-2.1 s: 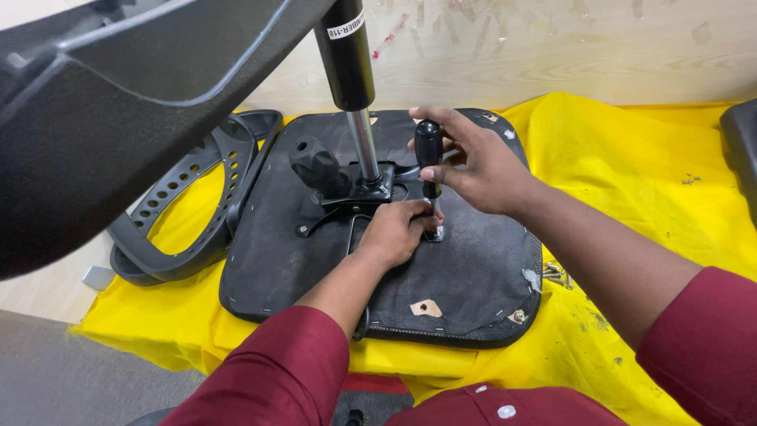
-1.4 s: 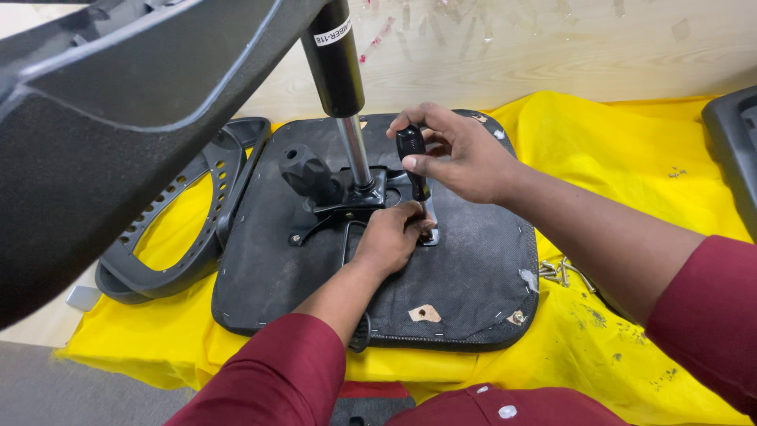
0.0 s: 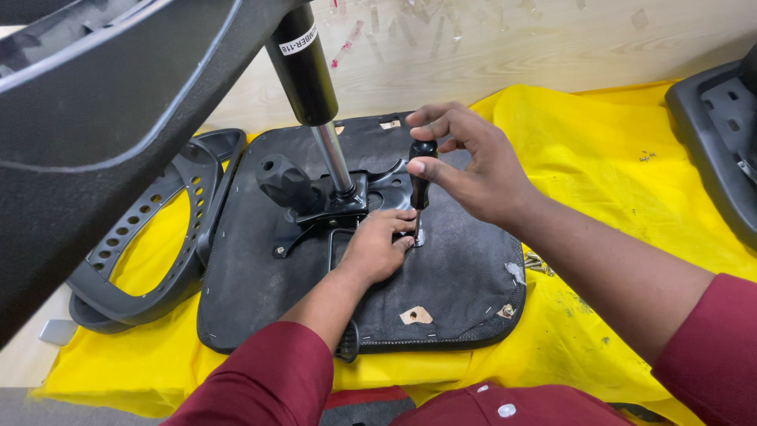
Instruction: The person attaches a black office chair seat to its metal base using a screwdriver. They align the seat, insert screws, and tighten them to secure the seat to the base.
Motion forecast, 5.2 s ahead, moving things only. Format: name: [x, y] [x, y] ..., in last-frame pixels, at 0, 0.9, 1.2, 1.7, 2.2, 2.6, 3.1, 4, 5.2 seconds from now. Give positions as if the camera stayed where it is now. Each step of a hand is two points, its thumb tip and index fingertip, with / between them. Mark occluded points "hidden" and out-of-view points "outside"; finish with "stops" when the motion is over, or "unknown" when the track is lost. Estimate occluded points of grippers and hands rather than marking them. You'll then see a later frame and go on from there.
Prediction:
black-handled screwdriver: [420, 189] [412, 190] [415, 197] [417, 188] [423, 194] [427, 196] [419, 205] [430, 201] [428, 199]
right hand: [416, 166]/[422, 141] [412, 165]/[413, 144] [407, 175]/[408, 149] [426, 160]/[414, 142] [415, 167]/[424, 151] [435, 163]/[424, 143] [431, 180]/[413, 156] [443, 172]/[430, 152] [432, 169]/[428, 155]

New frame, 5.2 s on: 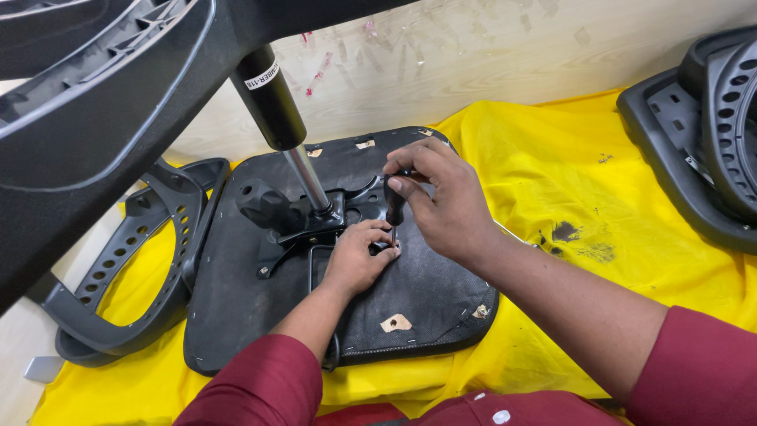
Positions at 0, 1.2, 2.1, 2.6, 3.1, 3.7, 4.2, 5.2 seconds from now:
black-handled screwdriver: [394, 208] [391, 214] [394, 209] [393, 211] [387, 208] [390, 200] [391, 204] [373, 198]
right hand: [395, 180]/[391, 168] [382, 205]/[388, 180] [403, 185]/[392, 168] [394, 191]/[391, 170] [388, 185]/[383, 162] [396, 173]/[383, 163] [382, 188]/[381, 172] [385, 176]/[367, 163]

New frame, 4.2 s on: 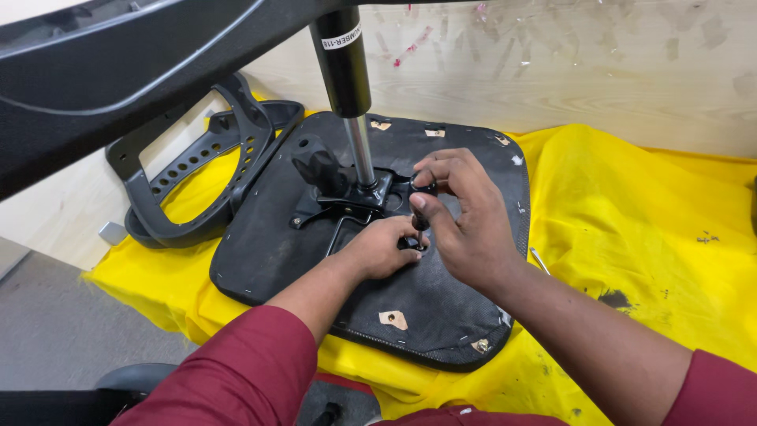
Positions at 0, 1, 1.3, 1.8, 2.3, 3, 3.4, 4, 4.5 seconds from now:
black-handled screwdriver: [421, 217] [406, 204] [417, 210] [419, 210] [412, 197] [417, 207] [415, 209] [417, 210] [415, 218]
left hand: [419, 259]/[423, 243] [415, 250]/[420, 243] [416, 252]/[422, 243] [427, 247]/[426, 234] [421, 209]/[415, 167] [419, 245]/[416, 206] [415, 230]/[417, 201] [424, 230]/[414, 207] [427, 237]/[418, 209]
right hand: [419, 197]/[421, 181] [426, 184]/[411, 167] [417, 195]/[432, 179] [440, 186]/[428, 167] [427, 192]/[421, 173] [431, 179]/[425, 157] [419, 188]/[412, 174] [418, 195]/[418, 176] [409, 201]/[420, 186]

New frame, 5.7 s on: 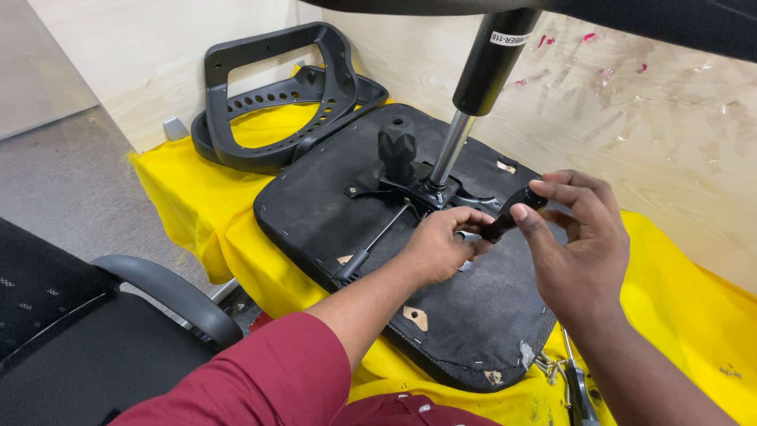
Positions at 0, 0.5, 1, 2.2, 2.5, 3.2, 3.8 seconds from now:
left hand: [487, 248]/[495, 225] [487, 243]/[499, 226] [491, 251]/[501, 230] [490, 241]/[499, 226] [500, 252]/[487, 229] [457, 273]/[464, 258] [469, 271]/[468, 257]

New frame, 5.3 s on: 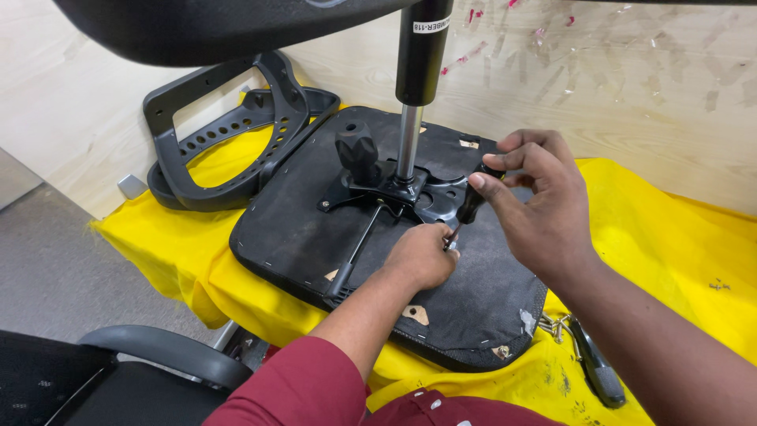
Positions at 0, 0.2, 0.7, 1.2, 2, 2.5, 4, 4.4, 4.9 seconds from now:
left hand: [456, 255]/[452, 243] [456, 252]/[448, 236] [459, 237]/[455, 235] [459, 238]/[454, 233] [463, 234]/[451, 232] [467, 232]/[452, 231] [422, 237]/[419, 213] [410, 220]/[410, 217] [420, 236]/[416, 224]
right hand: [480, 182]/[494, 166] [485, 179]/[488, 159] [468, 183]/[485, 164] [462, 188]/[492, 167] [480, 184]/[489, 161] [465, 191]/[487, 170] [494, 165]/[493, 144] [488, 166]/[487, 149] [484, 171]/[492, 146]

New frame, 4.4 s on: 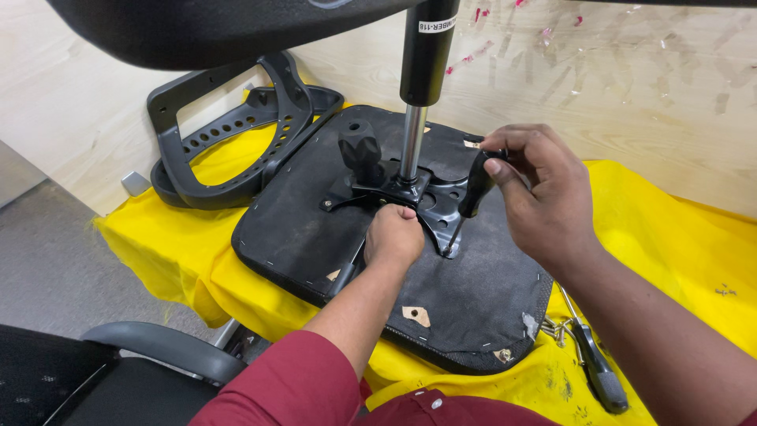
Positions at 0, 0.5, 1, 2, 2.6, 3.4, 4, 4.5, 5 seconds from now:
black-handled screwdriver: [473, 198] [472, 198] [481, 199] [476, 194] [476, 198] [457, 194] [451, 202] stops
left hand: [411, 220]/[411, 217] [420, 236]/[417, 224] [432, 228]/[412, 233] [435, 230]/[425, 243] [434, 229]/[425, 243] [432, 212]/[440, 201] [453, 193]/[440, 177] [438, 247]/[442, 213] [449, 265]/[441, 209]
right hand: [490, 167]/[489, 150] [486, 172]/[495, 147] [492, 171]/[506, 156] [498, 165]/[498, 139] [494, 171]/[505, 149] [463, 171]/[461, 144] [452, 197]/[454, 159] [461, 201]/[446, 170] [436, 213]/[445, 177]

